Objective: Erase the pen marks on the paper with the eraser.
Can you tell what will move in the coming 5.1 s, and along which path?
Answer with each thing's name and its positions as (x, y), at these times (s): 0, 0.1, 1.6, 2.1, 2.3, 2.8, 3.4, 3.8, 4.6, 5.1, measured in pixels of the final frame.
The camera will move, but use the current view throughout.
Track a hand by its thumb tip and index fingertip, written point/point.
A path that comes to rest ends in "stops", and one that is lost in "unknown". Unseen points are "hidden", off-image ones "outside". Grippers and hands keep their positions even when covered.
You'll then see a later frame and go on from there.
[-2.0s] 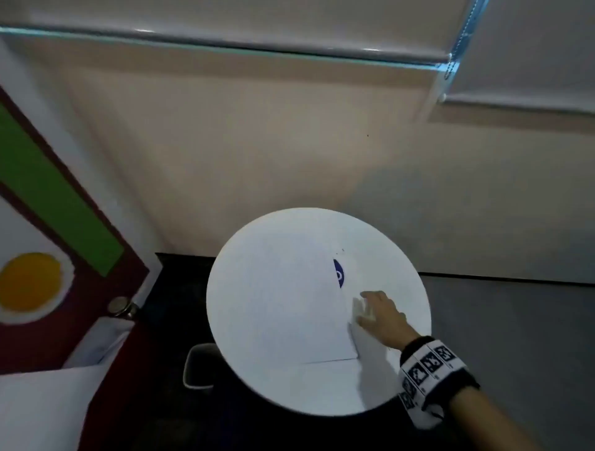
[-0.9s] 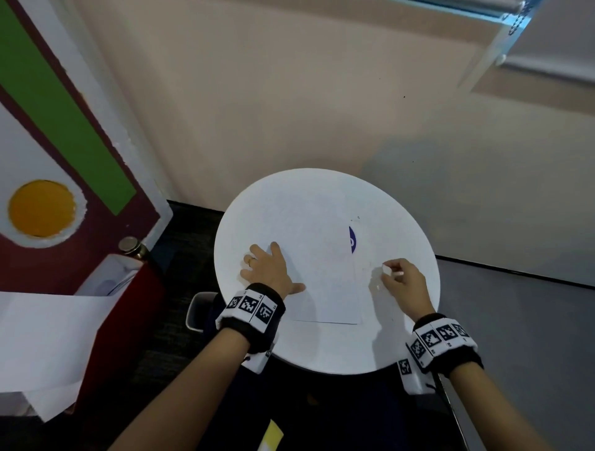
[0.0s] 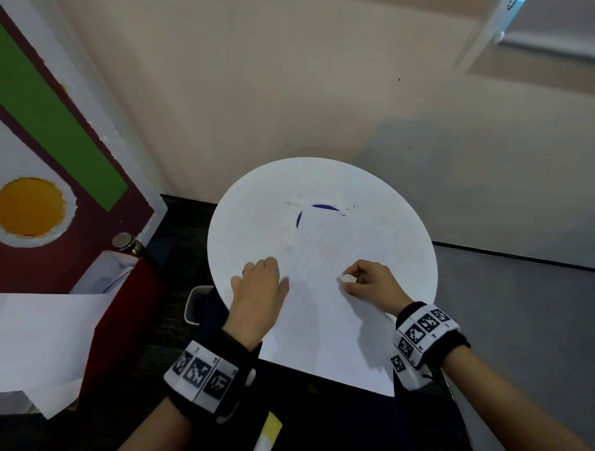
small white eraser: (348, 278) (345, 269) (312, 225) (309, 235) (306, 225) (310, 234) (314, 218) (314, 236) (309, 244) (304, 247)
left hand: (288, 272)/(276, 278) (277, 260)/(273, 266) (315, 289)/(298, 234) (313, 290)/(296, 233) (312, 289)/(295, 233) (306, 286)/(292, 230) (312, 290)/(293, 228) (312, 291)/(296, 233) (305, 291)/(297, 230) (307, 292)/(299, 228)
right hand: (344, 285)/(345, 279) (340, 275)/(342, 271) (313, 232)/(319, 229) (311, 238)/(313, 237) (311, 229)/(311, 228) (313, 237)/(315, 236) (315, 222)/(320, 220) (313, 239)/(321, 235) (306, 251)/(313, 247) (302, 254)/(308, 248)

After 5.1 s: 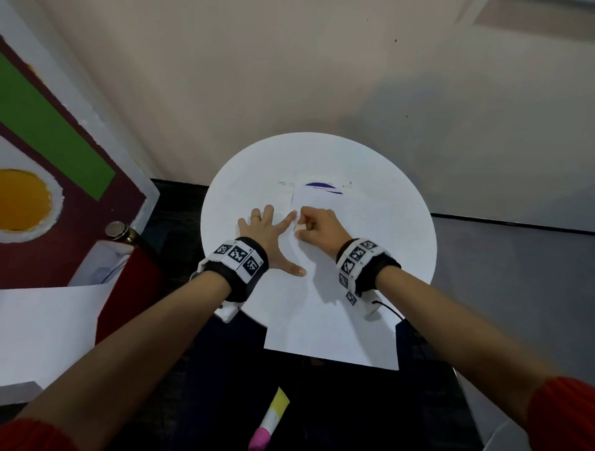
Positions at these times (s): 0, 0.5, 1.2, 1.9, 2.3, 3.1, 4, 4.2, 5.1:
small white eraser: (300, 228) (299, 222) (298, 243) (297, 244) (295, 255) (290, 248) (334, 229) (333, 229) (302, 199)
left hand: (305, 274)/(295, 209) (304, 273)/(294, 208) (299, 278)/(294, 229) (298, 276)/(295, 216) (297, 285)/(295, 224) (298, 288)/(295, 225) (326, 276)/(329, 242) (303, 234)/(287, 207) (308, 237)/(293, 188)
right hand: (299, 235)/(305, 230) (297, 230)/(302, 223) (298, 251)/(299, 245) (297, 252)/(299, 248) (294, 258)/(300, 258) (289, 255)/(292, 253) (337, 226)/(342, 231) (337, 227)/(340, 231) (300, 201)/(309, 199)

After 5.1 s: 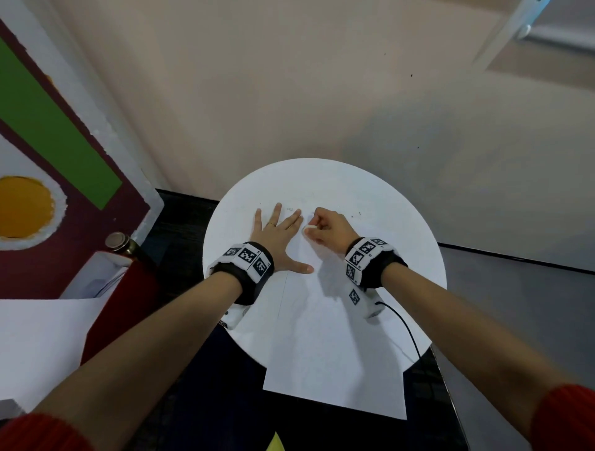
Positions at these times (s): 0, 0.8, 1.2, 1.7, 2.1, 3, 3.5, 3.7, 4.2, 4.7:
small white eraser: (310, 228) (307, 231) (349, 225) (324, 231) (327, 219) (328, 219) (327, 225) (326, 241) (323, 230) (330, 238)
left hand: (313, 269)/(301, 215) (315, 269)/(301, 214) (340, 289)/(340, 246) (340, 267)/(308, 221) (341, 268)/(306, 222) (340, 273)/(307, 221) (344, 278)/(308, 221) (345, 280)/(308, 222) stops
right hand: (307, 229)/(317, 229) (306, 232)/(315, 231) (348, 224)/(354, 228) (321, 231)/(329, 231) (326, 222)/(330, 222) (326, 221)/(330, 221) (324, 229)/(330, 229) (323, 242)/(329, 240) (319, 233)/(325, 233) (325, 242)/(335, 242)

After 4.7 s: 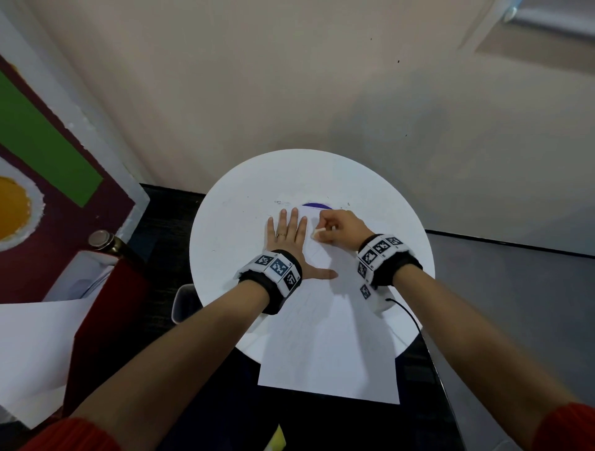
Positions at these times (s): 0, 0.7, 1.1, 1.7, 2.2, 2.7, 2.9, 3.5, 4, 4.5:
small white eraser: (319, 231) (322, 223) (316, 232) (315, 238) (325, 240) (321, 246) (316, 225) (353, 230) stops
left hand: (337, 272)/(301, 214) (337, 273)/(300, 214) (338, 274)/(300, 215) (337, 276)/(300, 216) (337, 276)/(301, 217) (337, 275)/(300, 216) (337, 276)/(300, 217) (335, 275)/(301, 219) (317, 248)/(297, 218) (329, 253)/(324, 221)
right hand: (314, 235)/(324, 234) (318, 226)/(326, 227) (313, 238)/(320, 238) (315, 243)/(320, 243) (323, 245)/(331, 246) (319, 248)/(327, 248) (313, 228)/(321, 228) (353, 227)/(361, 234) (357, 230)/(362, 236) (356, 231)/(360, 236)

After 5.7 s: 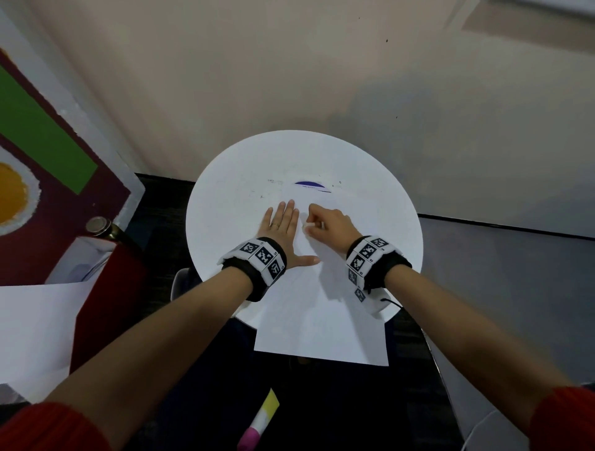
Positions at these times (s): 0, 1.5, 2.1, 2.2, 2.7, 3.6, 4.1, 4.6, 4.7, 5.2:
small white eraser: (310, 225) (312, 239) (351, 217) (351, 218) (340, 224) (311, 197) (308, 194) (319, 199) (324, 211) (325, 206)
left hand: (319, 258)/(293, 207) (320, 262)/(294, 209) (343, 275)/(344, 238) (333, 259)/(329, 226) (328, 239)/(300, 199) (331, 243)/(296, 192) (327, 242)/(295, 191) (335, 246)/(300, 193) stops
right hand: (308, 229)/(313, 229) (311, 241)/(316, 239) (352, 215)/(358, 221) (352, 215)/(357, 221) (341, 223)/(349, 226) (315, 201)/(317, 199) (311, 198)/(313, 195) (321, 202)/(323, 201) (324, 213)/(328, 213) (328, 207)/(329, 207)

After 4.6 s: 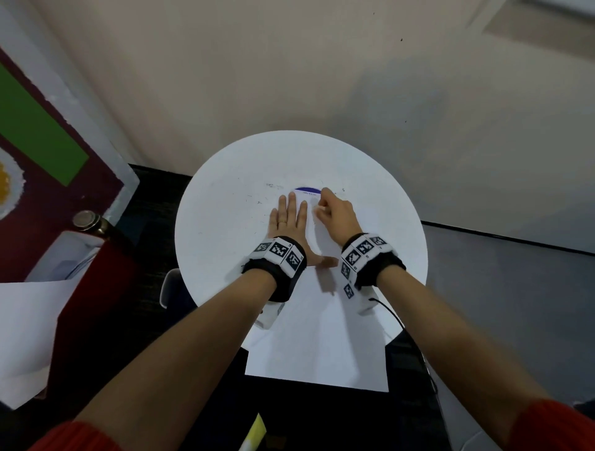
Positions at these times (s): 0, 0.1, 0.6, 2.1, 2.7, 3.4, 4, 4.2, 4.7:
small white eraser: (320, 208) (325, 222) (326, 216) (348, 207) (358, 211) (331, 209) (335, 214) (330, 206) (330, 226)
left hand: (335, 260)/(301, 200) (338, 262)/(301, 200) (336, 261)/(302, 200) (338, 261)/(294, 200) (308, 230)/(285, 201) (346, 257)/(309, 201) stops
right hand: (322, 211)/(324, 211) (325, 223)/(330, 225) (329, 218)/(330, 218) (348, 206)/(353, 208) (360, 208)/(365, 215) (334, 211)/(339, 213) (338, 217)/(342, 216) (333, 209)/(336, 209) (329, 229)/(336, 226)

